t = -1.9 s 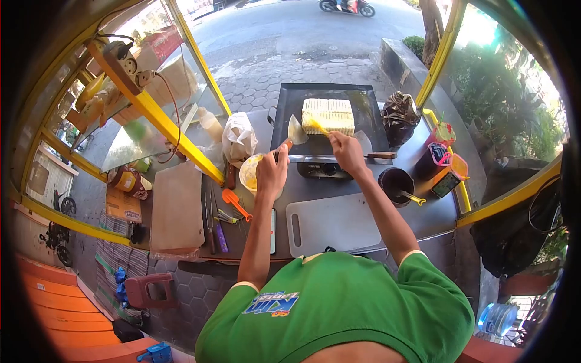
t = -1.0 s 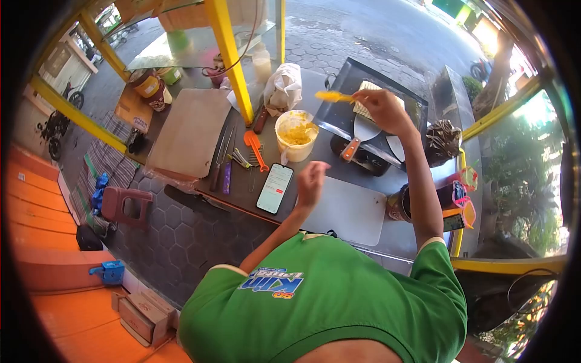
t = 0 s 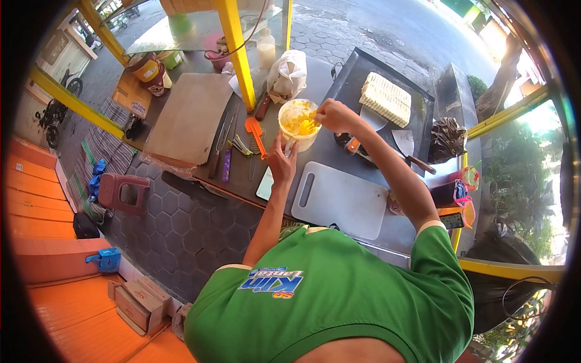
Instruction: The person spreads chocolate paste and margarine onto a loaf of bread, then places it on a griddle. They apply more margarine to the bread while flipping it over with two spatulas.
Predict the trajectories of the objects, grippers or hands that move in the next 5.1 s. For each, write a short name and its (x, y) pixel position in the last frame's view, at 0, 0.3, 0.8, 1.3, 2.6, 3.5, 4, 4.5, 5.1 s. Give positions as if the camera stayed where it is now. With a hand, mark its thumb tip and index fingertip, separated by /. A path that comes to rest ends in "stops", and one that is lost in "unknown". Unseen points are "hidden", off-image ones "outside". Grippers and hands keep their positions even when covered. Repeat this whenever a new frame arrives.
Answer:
yellow plastic margarine spreader: (309, 122) (309, 118) (347, 99) (417, 105) (408, 103) (400, 94) (375, 92) (406, 94) (387, 83)
metal spatula with orange-brown handle: (365, 129) (365, 129) (365, 129) (382, 111) (395, 96) (393, 89) (385, 86) stops
left hand: (300, 142)/(281, 130) (299, 143)/(282, 131) (312, 158)/(308, 152) (346, 121)/(339, 133) (370, 109)/(353, 111) (368, 103)/(350, 107) (362, 93)/(347, 108) stops
right hand: (317, 118)/(319, 123) (322, 108)/(320, 119) (369, 99)/(363, 107) (425, 113)/(421, 114) (412, 110)/(409, 110) (408, 104)/(403, 106) (386, 102)/(384, 99) (409, 103)/(405, 102) (392, 98)/(390, 99)

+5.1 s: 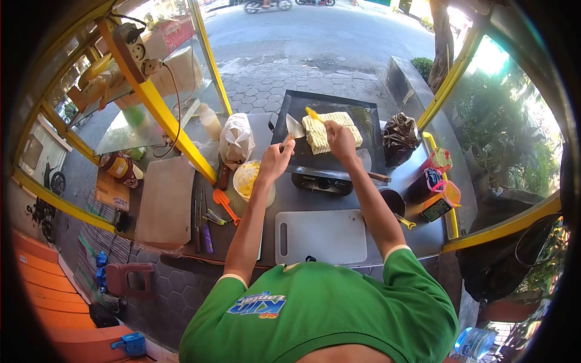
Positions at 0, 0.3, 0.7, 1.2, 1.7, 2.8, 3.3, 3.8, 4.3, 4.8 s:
yellow plastic margarine spreader: (316, 116) (315, 114) (312, 132) (329, 121) (359, 104) (341, 127) (253, 181) (252, 183) (290, 152) (353, 124)
metal spatula with orange-brown handle: (293, 132) (290, 133) (290, 131) (294, 141) (295, 145) (320, 164) (318, 174) (321, 175) (318, 182) (325, 170)
left hand: (294, 142)/(288, 156) (286, 140)/(286, 156) (287, 139)/(287, 155) (291, 154)/(287, 166) (289, 161)/(288, 172) (312, 181)/(310, 192) (304, 196)/(313, 206) (315, 200)/(319, 208) (319, 199)/(320, 209) (323, 191)/(321, 200)
right hand: (325, 128)/(325, 129) (325, 124)/(324, 123) (329, 136)/(327, 134) (339, 121)/(338, 121) (366, 103)/(366, 107) (350, 134)/(350, 131) (255, 179)/(257, 178) (251, 178)/(260, 184) (310, 153)/(308, 161) (358, 136)/(360, 140)

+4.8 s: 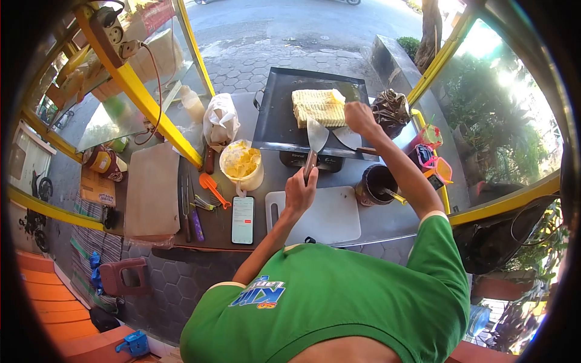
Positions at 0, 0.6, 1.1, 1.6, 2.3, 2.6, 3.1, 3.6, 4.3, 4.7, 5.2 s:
yellow plastic margarine spreader: (341, 100) (356, 99) (356, 97) (366, 101) (361, 119) (323, 132) (257, 160) stops
white wiping cloth: hidden hidden hidden hidden hidden hidden (178, 145) (178, 145) (166, 144) (188, 199) (203, 203)
left hand: (315, 169)/(312, 178) (310, 165)/(310, 175) (310, 170)/(312, 183) (305, 164)/(311, 177) (317, 165)/(323, 175) (315, 184)/(324, 183) (262, 281)/(266, 277) (172, 188)/(177, 187) (163, 147)/(167, 149) (177, 192)/(186, 191) (198, 206)/(206, 207)
right hand: (348, 112)/(350, 115) (367, 98)/(369, 105) (371, 101)/(372, 105) (386, 106)/(385, 107) (384, 127)/(383, 128) (362, 135)/(358, 134) (256, 149)/(252, 134) (253, 237)/(251, 232) (234, 221)/(237, 217) (183, 202)/(189, 206) (201, 205)/(198, 209)

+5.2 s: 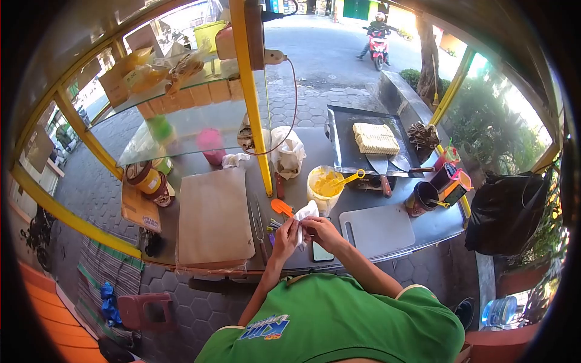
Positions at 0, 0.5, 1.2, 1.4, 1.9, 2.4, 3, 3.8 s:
metal spatula with orange-brown handle: (381, 172) (381, 172) (381, 172) (381, 172) (381, 172) (387, 173) (382, 135) (363, 123)
metal spatula with dark handle: (407, 166) (407, 166) (407, 166) (407, 166) (408, 165) (416, 158) (411, 153) (392, 111)
white wiping cloth: (305, 219) (272, 217) hidden hidden hidden hidden hidden hidden
left hand: (297, 222)/(302, 224) (260, 207)/(265, 212) (259, 194)/(263, 193) (331, 229)/(335, 239) (383, 190)/(387, 195) (392, 189)/(395, 200) (393, 151)/(386, 160) (376, 139)/(367, 149)
right hand: (304, 221)/(301, 224) (332, 236)/(325, 233) (404, 211)/(398, 211) (446, 172)/(445, 170) (425, 166)/(423, 168) (430, 153)/(427, 156) (425, 146)/(422, 149) (401, 103)/(404, 110)

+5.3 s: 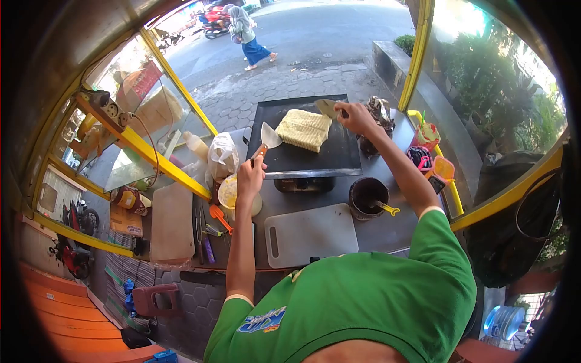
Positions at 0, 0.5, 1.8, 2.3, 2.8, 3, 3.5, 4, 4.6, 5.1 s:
metal spatula with orange-brown handle: (267, 142) (260, 132) (291, 175) stops
metal spatula with dark handle: (332, 110) (351, 118) (330, 116) (329, 107) (325, 106) (316, 107) (290, 112) (322, 112) (328, 120) (324, 108)
left hand: (259, 155)/(263, 169) (252, 146)/(252, 161) (281, 198)/(295, 202) (285, 231)/(290, 233) (281, 241)/(282, 240) stops
right hand: (338, 117)/(335, 109) (358, 122)/(358, 121) (328, 116)/(337, 117) (328, 108)/(335, 110) (328, 109)/(334, 109) (322, 110)/(328, 112) (295, 116)/(303, 115) (327, 112)/(334, 114) (333, 117)/(340, 124) (327, 106)/(333, 108)

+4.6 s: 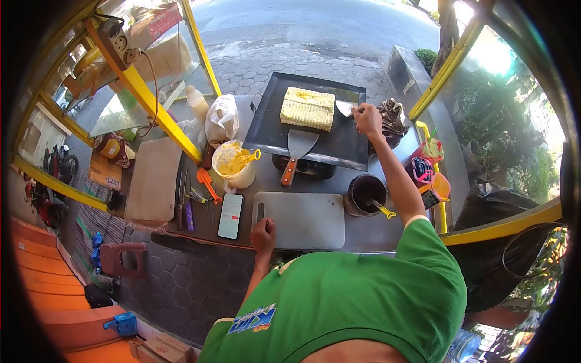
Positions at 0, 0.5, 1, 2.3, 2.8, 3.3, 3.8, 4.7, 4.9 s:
metal spatula with dark handle: (349, 109) (345, 96) (349, 93) (345, 117) (353, 125) (347, 98) (350, 95) (326, 108) (332, 109)
right hand: (353, 108)/(357, 116) (347, 94)/(352, 99) (352, 96)/(357, 100) (352, 126)/(357, 123) (361, 121)/(364, 128) (351, 96)/(355, 102) (352, 98)/(355, 103) (336, 117)/(341, 115) (342, 117)/(347, 115)

